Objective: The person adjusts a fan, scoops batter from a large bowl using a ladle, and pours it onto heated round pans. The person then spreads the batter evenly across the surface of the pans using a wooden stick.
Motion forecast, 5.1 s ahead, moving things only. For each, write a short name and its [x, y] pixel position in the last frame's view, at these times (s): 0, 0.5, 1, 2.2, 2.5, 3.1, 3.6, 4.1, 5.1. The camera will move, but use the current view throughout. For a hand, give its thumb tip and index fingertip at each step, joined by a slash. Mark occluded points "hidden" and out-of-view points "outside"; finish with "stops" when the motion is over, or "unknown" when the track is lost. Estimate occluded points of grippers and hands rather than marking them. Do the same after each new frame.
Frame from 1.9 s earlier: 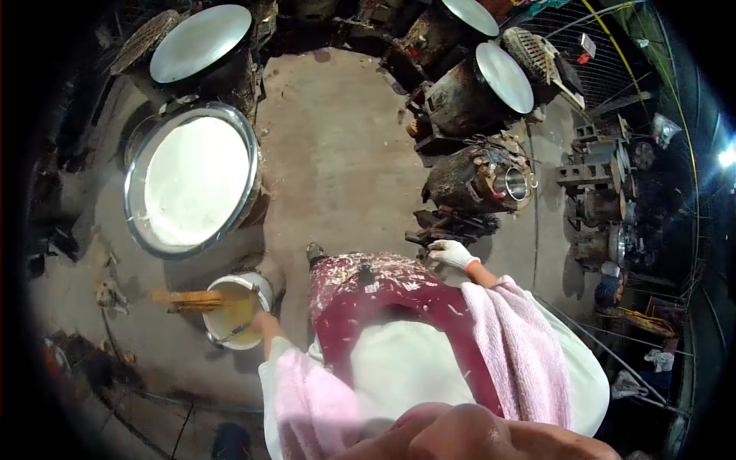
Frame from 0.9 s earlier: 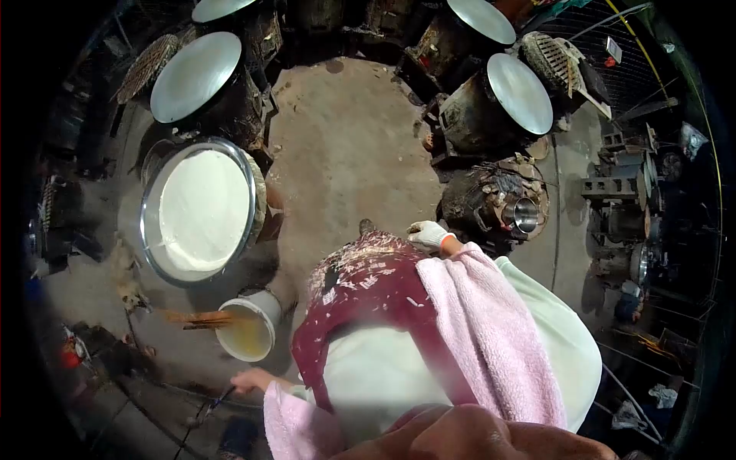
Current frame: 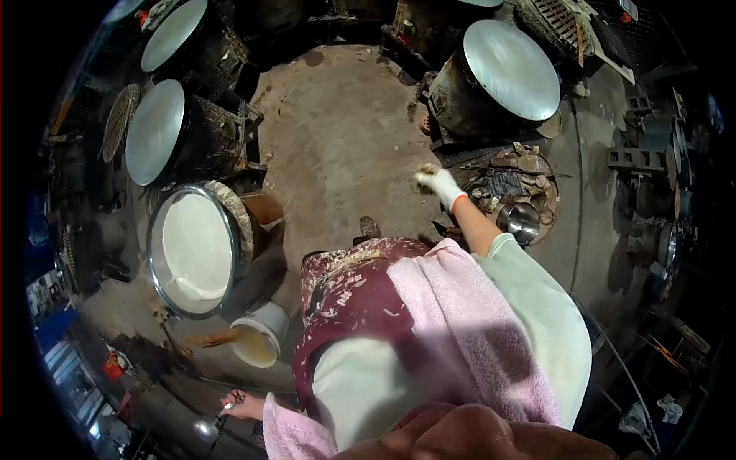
metal ladle: [219, 419] [152, 209] [223, 58] outside [386, 3] [375, 3] [282, 52] [224, 128] [188, 226]
round flat metal pan: [512, 69] [512, 69] [521, 53] [570, 8] [574, 5] outside [510, 36] [504, 49] [484, 53]
left hand: [217, 409]/[218, 396] [163, 228]/[175, 211] [220, 77]/[237, 78] [373, 5]/[376, 19] [384, 7]/[385, 23] [370, 11]/[377, 23] [279, 65]/[294, 71] [225, 149]/[242, 148] [211, 246]/[216, 237]
right hand: [419, 175]/[419, 171] [497, 108]/[487, 105] [537, 78]/[523, 80] [608, 50]/[599, 41] [610, 50]/[602, 44] [569, 53]/[568, 48] [495, 88]/[488, 85] [497, 99]/[493, 96] [380, 127]/[380, 129]

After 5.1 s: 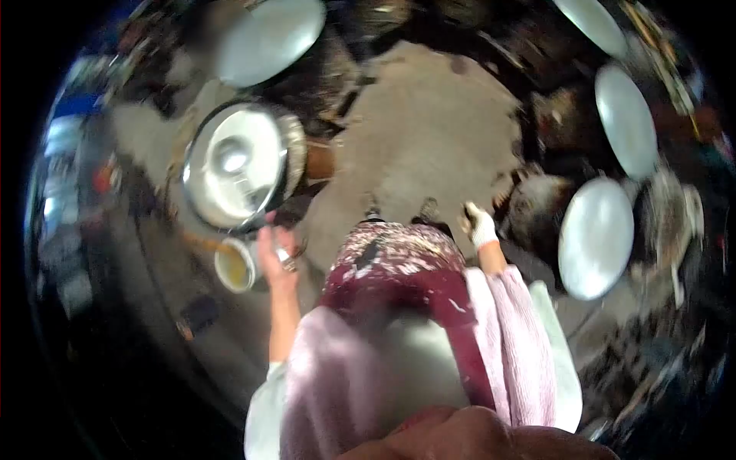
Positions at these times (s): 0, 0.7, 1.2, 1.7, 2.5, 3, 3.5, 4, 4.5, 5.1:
metal ladle: [253, 195] [242, 170] [226, 203] [239, 325] [239, 340] [267, 356] [247, 342] [221, 328] [214, 301] [210, 304]
long flat wooden stick: hidden hidden hidden [215, 242] [215, 242] [212, 237] [192, 267] [174, 282] [229, 292] [220, 277]
left hand: [267, 232]/[275, 225] [242, 179]/[251, 176] [237, 216]/[239, 211] [243, 326]/[248, 316] [241, 339]/[243, 335] [268, 356]/[271, 351] [250, 342]/[251, 337] [226, 323]/[226, 323] [221, 292]/[223, 296] [222, 295]/[224, 296]
right hand: [471, 207]/[469, 207] [449, 256]/[452, 255] [449, 247]/[449, 247] [435, 204]/[434, 206] [214, 254]/[217, 244] [185, 238]/[186, 227] [170, 273]/[168, 269] [158, 299]/[152, 298] [219, 316]/[209, 316] [249, 283]/[225, 275]

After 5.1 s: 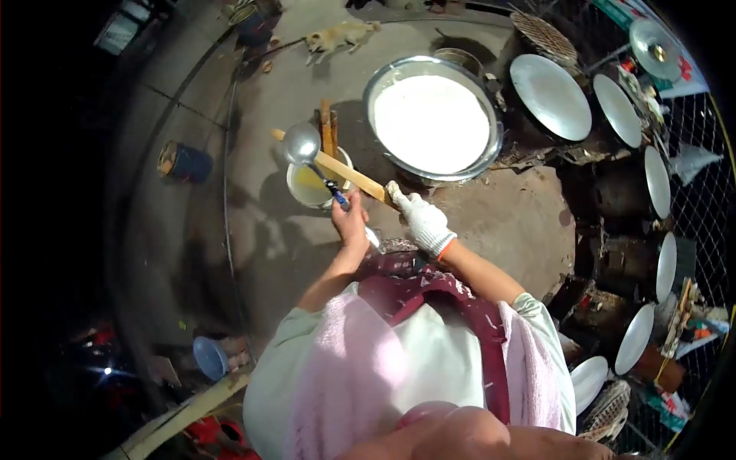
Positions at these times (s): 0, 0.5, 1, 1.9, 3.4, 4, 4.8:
metal ladle: [327, 183] [310, 202] [312, 189] [375, 126] [372, 119] [372, 119] [388, 115]
long flat wooden stick: [345, 172] [471, 207] [520, 244] [470, 161] [443, 161] [458, 153] [504, 123]
left hand: [356, 193]/[352, 195] [321, 204]/[327, 206] [326, 199]/[326, 201] [377, 138]/[383, 142] [376, 131]/[380, 135] [376, 130]/[380, 134] [389, 128]/[390, 133]
right hand: [407, 219]/[396, 186] [503, 286]/[510, 264] [514, 298]/[522, 286] [485, 193]/[494, 185] [458, 175]/[456, 173] [475, 163]/[468, 162] [515, 172]/[505, 165]

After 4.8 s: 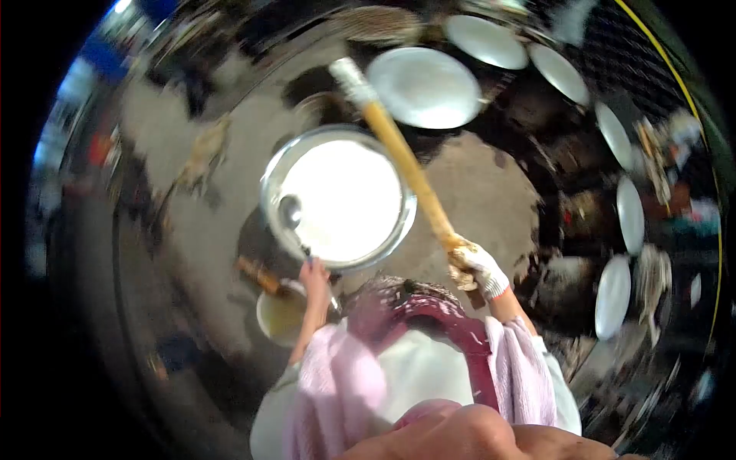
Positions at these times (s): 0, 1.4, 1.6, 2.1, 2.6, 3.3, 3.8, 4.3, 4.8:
metal ladle: [304, 246] [529, 132] [536, 127] [549, 121] [547, 123] [518, 141] [523, 141] [531, 139] [536, 133]
long flat wooden stick: [408, 172] [632, 225] [630, 225] [631, 227] [650, 189] [627, 151] [619, 146] [622, 145] [615, 104]
left hand: [315, 258]/[319, 261] [485, 142]/[486, 145] [493, 134]/[494, 138] [507, 127]/[508, 130] [506, 131]/[506, 134] [480, 158]/[481, 160] [486, 160]/[486, 162] [492, 158]/[493, 160] [495, 153]/[497, 155]
right hand: [458, 252]/[442, 240] [617, 238]/[623, 244] [614, 240]/[623, 242] [627, 237]/[625, 235] [646, 209]/[642, 201] [625, 161]/[624, 159] [612, 162]/[617, 161] [621, 151]/[618, 149] [620, 134]/[612, 123]

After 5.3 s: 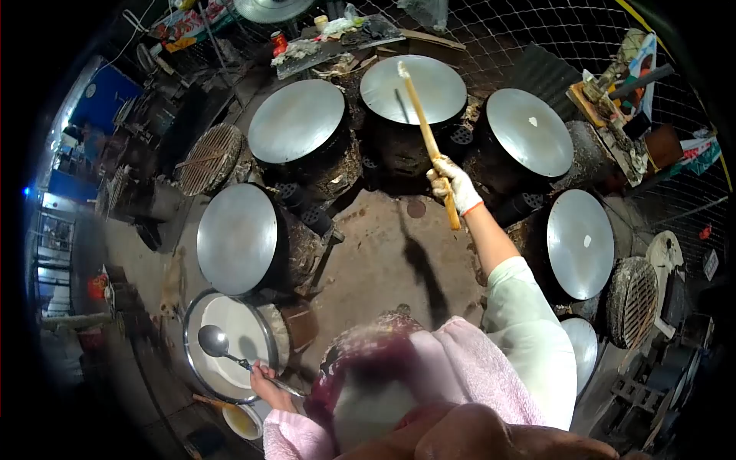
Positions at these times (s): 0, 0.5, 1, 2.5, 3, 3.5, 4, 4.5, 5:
metal ladle: [241, 362] [242, 381] [242, 383] [253, 368] [263, 368] stops
long flat wooden stick: [428, 138] [415, 110] [419, 110] [267, 402] [253, 437] [210, 447] [175, 428] [133, 377] [109, 301]
left hand: [252, 366]/[259, 362] [252, 383]/[258, 380] [252, 385]/[259, 383] [267, 386]/[258, 380] outside outside outside [181, 424]/[181, 423] [148, 357]/[149, 357]
right hand: [438, 163]/[437, 160] [423, 141]/[430, 130] [426, 144]/[433, 132] [288, 428]/[286, 412] [280, 459]/[275, 446] outside/[232, 458] [191, 445]/[192, 445] [143, 394]/[144, 389] [116, 329]/[120, 323]

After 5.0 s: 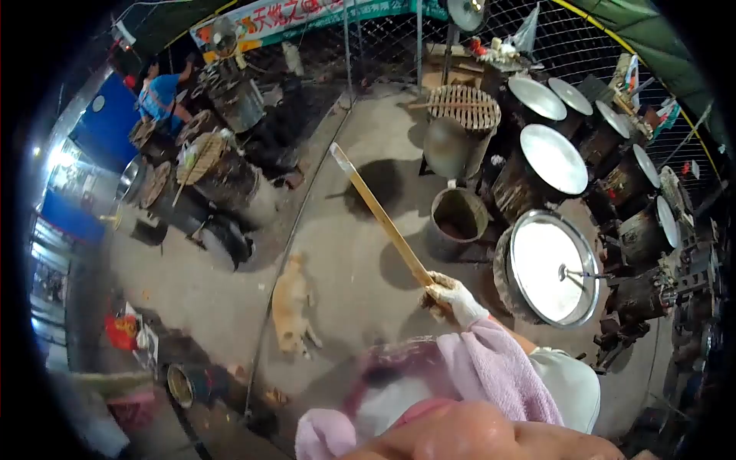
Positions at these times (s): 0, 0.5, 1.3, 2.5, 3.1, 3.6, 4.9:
long flat wooden stick: [389, 228] [405, 99] [424, 28] [463, 2] [467, 9] [471, 12] [473, 17]
left hand: [318, 408]/[316, 408] [280, 203]/[281, 205] [311, 118]/[310, 120] outside outside stops
right hand: [431, 289]/[423, 279] [412, 138]/[411, 137] [411, 41]/[415, 43] [438, 12]/[438, 11] [439, 14]/[444, 17] [442, 16]/[447, 19] [444, 19]/[450, 23]

